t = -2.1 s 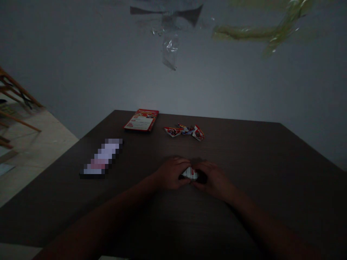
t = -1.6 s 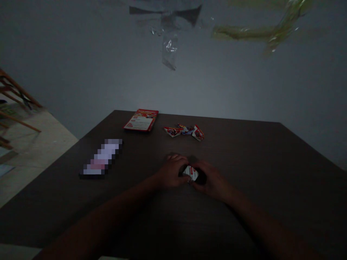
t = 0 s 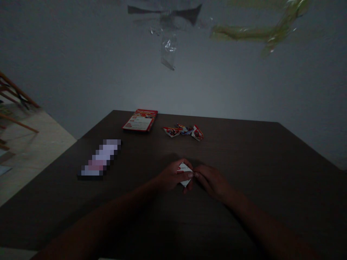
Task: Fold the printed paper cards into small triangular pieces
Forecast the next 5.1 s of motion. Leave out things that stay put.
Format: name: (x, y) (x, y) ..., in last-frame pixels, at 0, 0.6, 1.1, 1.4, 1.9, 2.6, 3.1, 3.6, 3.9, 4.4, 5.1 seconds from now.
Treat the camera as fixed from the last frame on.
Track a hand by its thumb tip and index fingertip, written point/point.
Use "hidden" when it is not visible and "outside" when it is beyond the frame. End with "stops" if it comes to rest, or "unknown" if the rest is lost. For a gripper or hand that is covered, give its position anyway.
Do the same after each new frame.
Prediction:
folded red and white paper boat: (185, 174) (186, 177) (187, 178) (187, 178) (188, 177) (188, 178) (189, 178) (188, 175) (188, 175) (187, 176) (189, 191)
left hand: (195, 175)/(191, 171) (195, 180)/(191, 176) (198, 180)/(192, 181) (197, 178)/(192, 180) (195, 177)/(189, 180) (195, 174)/(192, 179) (194, 172)/(191, 183) (193, 170)/(189, 181) (193, 170)/(189, 181) (193, 172)/(188, 183) (198, 194)/(185, 199)
right hand: (195, 176)/(194, 180) (196, 176)/(198, 183) (195, 175)/(198, 185) (196, 174)/(199, 185) (198, 172)/(201, 184) (197, 175)/(200, 186) (195, 177)/(198, 187) (193, 176)/(197, 190) (193, 177)/(198, 189) (196, 175)/(199, 186) (194, 184)/(201, 192)

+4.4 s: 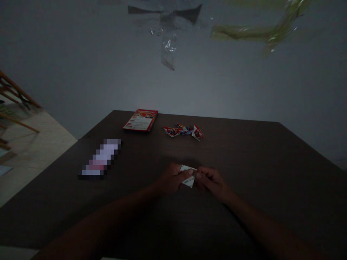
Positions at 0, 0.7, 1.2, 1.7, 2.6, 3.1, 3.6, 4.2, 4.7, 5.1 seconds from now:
folded red and white paper boat: (188, 176) (189, 191) (192, 179) (191, 179) (194, 194) (193, 181) (190, 175) (192, 182) (194, 190) (193, 191)
left hand: (194, 172)/(188, 183) (199, 194)/(186, 199) (199, 181)/(196, 185) (197, 179)/(195, 185) (201, 198)/(194, 202) (197, 183)/(191, 187) (195, 176)/(194, 178) (196, 183)/(195, 186) (198, 194)/(197, 194) (198, 195)/(196, 194)
right hand: (196, 175)/(199, 185) (194, 184)/(201, 191) (197, 177)/(205, 185) (198, 178)/(202, 191) (194, 183)/(202, 191) (198, 174)/(204, 184) (197, 177)/(203, 187) stops

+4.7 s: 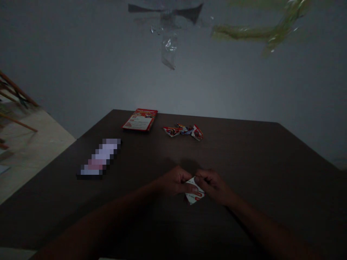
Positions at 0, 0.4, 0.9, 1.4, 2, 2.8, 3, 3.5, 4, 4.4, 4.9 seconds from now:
folded red and white paper boat: (194, 190) (193, 191) (188, 173) (194, 187) (187, 171) (193, 177) (193, 176) (193, 177) (191, 171) (192, 164) (194, 158)
left hand: (197, 194)/(196, 194) (197, 195)/(195, 195) (193, 173)/(190, 178) (197, 188)/(193, 191) (190, 165)/(190, 174) (193, 170)/(193, 174) (193, 170)/(193, 173) (192, 168)/(192, 171) (185, 161)/(187, 164) (180, 157)/(182, 159) (177, 156)/(178, 154)
right hand: (195, 179)/(203, 188) (194, 178)/(203, 188) (198, 173)/(203, 185) (195, 176)/(199, 185) (197, 179)/(191, 175) (197, 170)/(194, 170) (197, 170)/(194, 171) (198, 169)/(195, 170) (202, 165)/(200, 165) (207, 160)/(206, 160) (212, 156)/(211, 157)

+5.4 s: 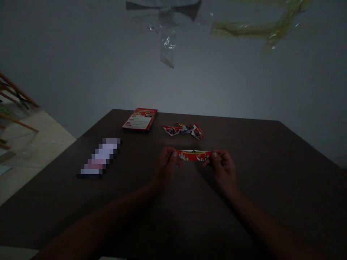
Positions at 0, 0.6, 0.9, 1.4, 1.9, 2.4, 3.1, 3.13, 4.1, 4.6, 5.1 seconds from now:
folded red and white paper boat: (194, 155) (192, 157) (189, 161) stops
left hand: (177, 153)/(176, 154) (178, 153)/(177, 157) (176, 157)/(175, 159) (176, 159)/(176, 156) (182, 162)/(178, 162) (187, 164)/(179, 160) (182, 164)/(177, 160) (182, 164)/(177, 160) (181, 164)/(177, 157) (181, 165)/(179, 160) (180, 166)/(183, 162)
right hand: (214, 153)/(212, 154) (208, 154)/(210, 156) (204, 159)/(203, 159) (202, 162)/(199, 163) (198, 163)/(197, 164) (191, 164)/(199, 165) (198, 165)/(200, 164) (198, 165)/(200, 164) (199, 164)/(200, 160) (200, 167)/(200, 164) (196, 169)/(196, 169)

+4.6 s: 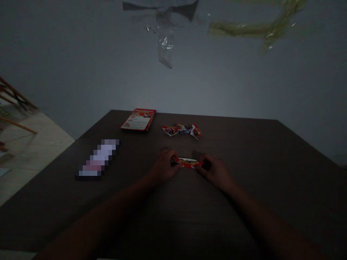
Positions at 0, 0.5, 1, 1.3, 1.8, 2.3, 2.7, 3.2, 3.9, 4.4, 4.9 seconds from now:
left hand: (180, 165)/(177, 160) (179, 166)/(181, 163) (183, 167)/(183, 166) (182, 163)/(182, 158) (184, 161)/(180, 156) (185, 158)/(181, 163) (186, 161)/(183, 163) (188, 164)/(187, 156) (187, 164)/(188, 159) stops
right hand: (198, 167)/(199, 164) (194, 169)/(195, 169) (197, 167)/(194, 169) (198, 165)/(195, 165) (196, 167)/(192, 169) (195, 163)/(194, 161) (194, 162)/(191, 161) (193, 165)/(189, 163) (194, 166)/(189, 162) (192, 164)/(190, 160) (191, 165)/(189, 159)

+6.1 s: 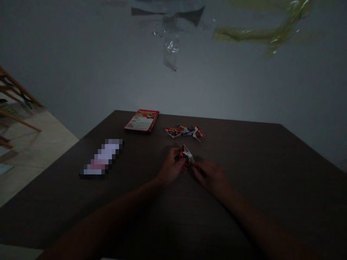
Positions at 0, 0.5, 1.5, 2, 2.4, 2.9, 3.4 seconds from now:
folded red and white paper boat: (186, 156) (190, 152) (190, 138) stops
left hand: (185, 158)/(181, 151) (183, 159)/(179, 150) (180, 159)/(178, 150) (155, 136)/(153, 133) (148, 127)/(144, 128) (148, 127)/(145, 129) (150, 126)/(147, 128)
right hand: (194, 169)/(191, 167) (200, 162)/(196, 159) (191, 159)/(190, 158) stops

